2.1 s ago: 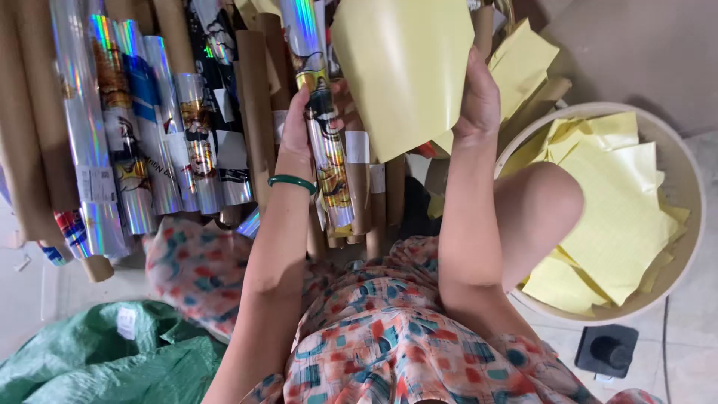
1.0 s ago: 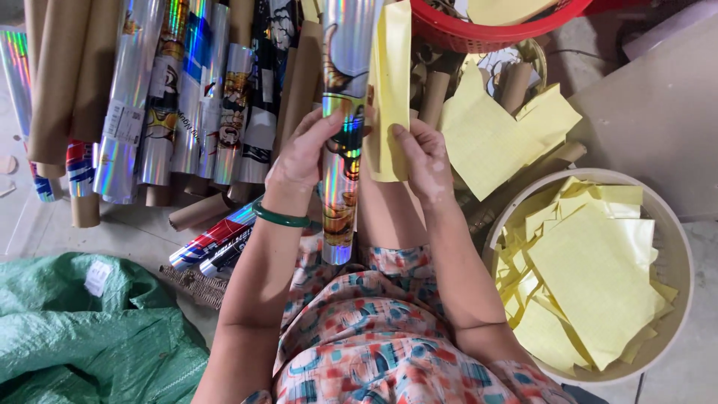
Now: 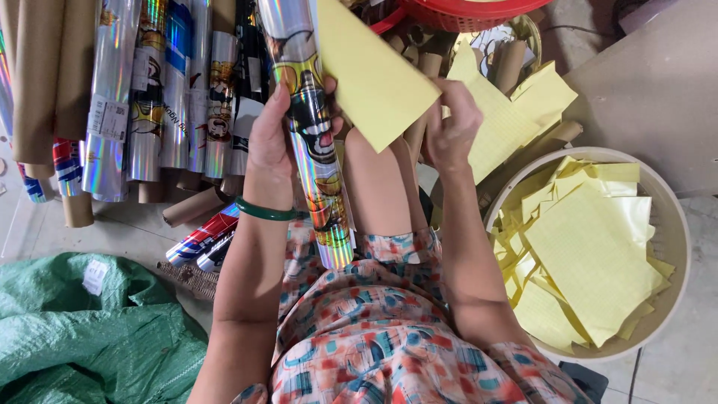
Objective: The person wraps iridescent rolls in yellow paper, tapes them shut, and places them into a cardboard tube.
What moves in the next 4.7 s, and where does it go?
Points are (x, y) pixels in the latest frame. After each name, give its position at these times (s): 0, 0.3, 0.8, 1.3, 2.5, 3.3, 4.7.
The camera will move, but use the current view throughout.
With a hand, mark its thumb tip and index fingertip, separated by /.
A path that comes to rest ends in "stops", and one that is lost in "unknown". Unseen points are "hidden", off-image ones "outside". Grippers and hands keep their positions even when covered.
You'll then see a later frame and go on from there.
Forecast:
iridescent printed roll: (310, 129) (307, 109) (327, 122) (322, 142) (311, 161) (309, 168) (269, 136)
long yellow grid-backed paper sheet: (370, 73) (428, 61) (431, 70) (366, 94) (366, 125) (365, 127) (446, 115)
left hand: (280, 89)/(318, 74) (296, 96)/(309, 71) (313, 107)/(343, 101) (294, 83)/(326, 75) (302, 110)/(332, 117) (300, 114)/(331, 118) (290, 118)/(291, 93)
right hand: (435, 94)/(433, 82) (515, 60)/(510, 51) (515, 98)/(552, 84) (401, 131)/(386, 97) (350, 209)/(348, 168) (388, 156)/(389, 160) (495, 148)/(501, 96)

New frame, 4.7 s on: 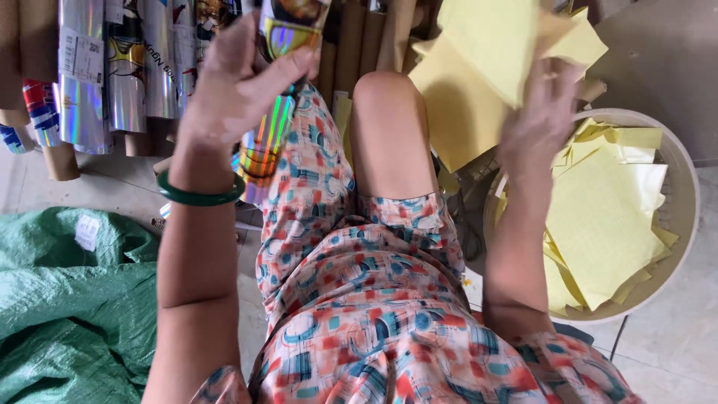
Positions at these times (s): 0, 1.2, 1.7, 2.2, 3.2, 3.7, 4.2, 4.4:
iridescent printed roll: (280, 79) (321, 122) (326, 123) (328, 131) (316, 138) (318, 138) (314, 137) (311, 136)
long yellow grid-backed paper sheet: (477, 67) (311, 107) (287, 146) (312, 132) (325, 147) (327, 147) stops
creased yellow paper piece: hidden hidden hidden hidden (485, 13) (481, 31) (476, 29) (479, 35)
left hand: (307, 56)/(307, 24) (359, 129)/(349, 88) (353, 126)/(351, 88) (339, 141)/(331, 100) (336, 155)/(331, 104) (336, 155)/(332, 103) (330, 157)/(323, 107) (328, 153)/(318, 106)
right hand: (527, 109)/(545, 46) (348, 54)/(353, 36) (307, 76)/(305, 67) (433, 36)/(444, 33) (478, 35)/(487, 60) (481, 46)/(480, 46) (478, 48)/(471, 62) (476, 59)/(464, 76)

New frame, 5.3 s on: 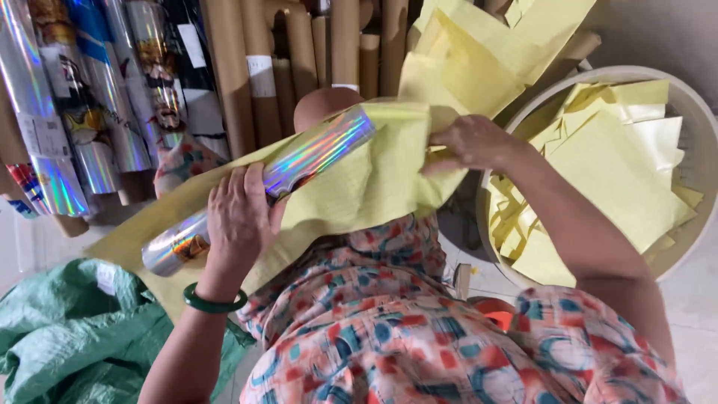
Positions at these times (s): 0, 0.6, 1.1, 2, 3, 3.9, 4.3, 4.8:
iridescent printed roll: (260, 191) (261, 189) (298, 189) (316, 202) (336, 239) hidden hidden hidden
long yellow grid-backed paper sheet: (286, 202) (285, 199) (308, 171) (307, 167) (353, 209) (353, 208) (301, 132) (354, 168)
creased yellow paper piece: (454, 73) (477, 44) (409, 36) stops
left hand: (285, 197)/(258, 159) (291, 194)/(260, 160) (320, 190)/(294, 156) (327, 209)/(318, 167) (354, 260)/(345, 225) (332, 226)/(325, 203) (274, 129)/(262, 118) (317, 199)/(313, 168)
right hand: (434, 168)/(438, 145) (456, 130)/(437, 79) (464, 89)/(456, 74) (378, 217)/(359, 189) (401, 232)/(398, 220) (387, 214)/(367, 197) (365, 129)/(335, 102) (373, 169)/(350, 153)

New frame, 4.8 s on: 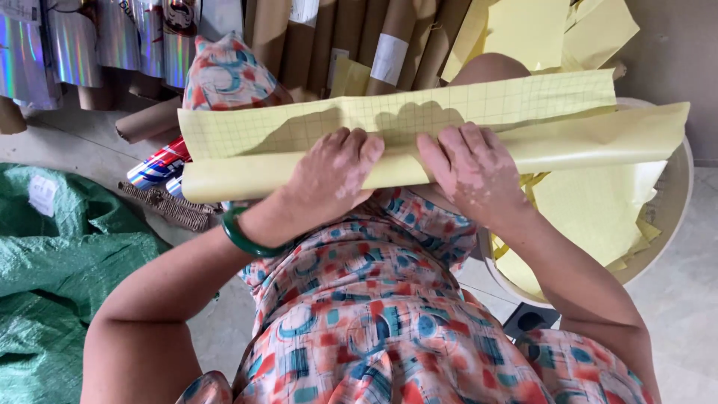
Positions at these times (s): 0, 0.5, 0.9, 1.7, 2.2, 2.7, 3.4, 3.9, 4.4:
long yellow grid-backed paper sheet: (421, 151) (439, 170) (456, 83) (370, 12) outside outside outside outside outside
left hand: (364, 171)/(375, 137) (381, 184)/(387, 152) (386, 136)/(403, 63) (367, 60)/outside outside outside outside outside outside
right hand: (439, 159)/(426, 135) (450, 213)/(461, 156) (515, 99)/(520, 52) outside (391, 117)/(376, 117) (460, 170)/(416, 150) (423, 102)/(437, 62) (449, 76)/(453, 61) (440, 44)/(477, 6)

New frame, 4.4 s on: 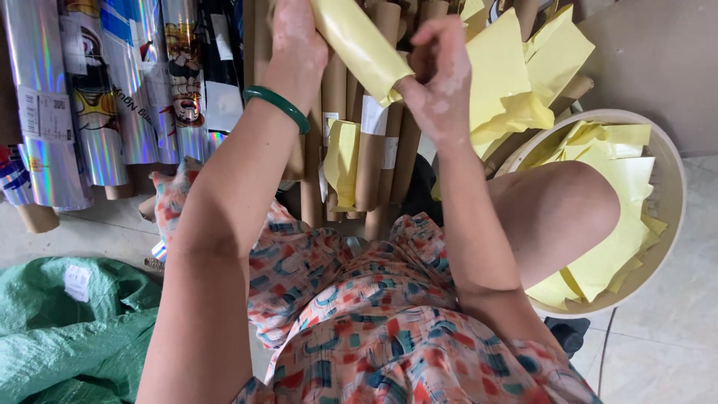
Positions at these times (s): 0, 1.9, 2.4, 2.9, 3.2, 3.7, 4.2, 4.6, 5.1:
long yellow grid-backed paper sheet: (350, 34) hidden hidden (356, 10) (384, 17) outside outside outside (389, 6)
cardboard tube with white label: (374, 112) (431, 99) (425, 98) (391, 144) (389, 145) (395, 104) (378, 88) (361, 74) (355, 83)
right hand: (400, 78)/(423, 43) (486, 47)/(440, 41) (484, 60)/(449, 32) (369, 126)/(373, 71) (372, 103)/(376, 62) (376, 66)/(394, 3) (372, 59)/outside (357, 28)/outside (350, 68)/outside

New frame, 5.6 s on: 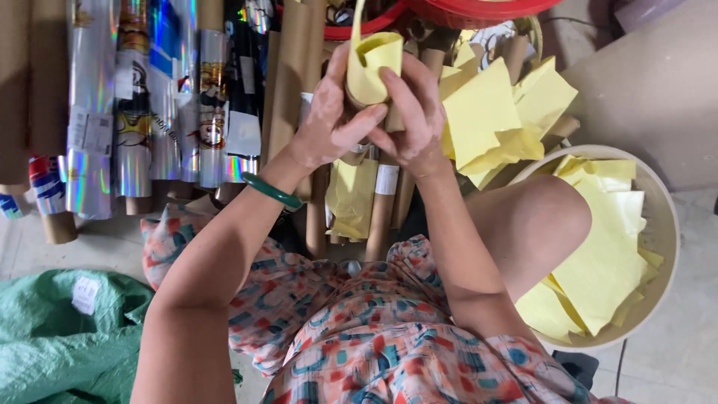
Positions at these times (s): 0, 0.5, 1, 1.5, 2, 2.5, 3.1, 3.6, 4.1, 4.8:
long yellow grid-backed paper sheet: (374, 65) (374, 65) (365, 81) (376, 70) hidden hidden hidden hidden hidden hidden
cardboard tube with white label: (370, 118) (371, 118) (362, 117) (366, 121) (394, 94) (399, 105) (341, 83) (337, 72) (344, 64) (347, 74)
long cardboard tube with white label: hidden hidden hidden hidden (311, 117) (320, 116) (316, 117) (319, 115) (324, 119) (323, 128)
left hand: (381, 111)/(369, 46) (389, 114)/(353, 41) (385, 105)/(356, 93) (384, 108)/(361, 91) (353, 109)/(340, 59) (325, 152)/(314, 117) (347, 134)/(321, 112) (330, 132)/(322, 116) (315, 127)/(317, 119) (305, 133)/(278, 109)
right hand: (358, 128)/(394, 70) (368, 125)/(392, 100) (364, 117)/(394, 77) (348, 149)/(362, 111) (371, 124)/(399, 104) (389, 151)/(408, 115) (354, 126)/(351, 117) (339, 133)/(340, 122) (340, 136)/(346, 123) (346, 144)/(359, 127)

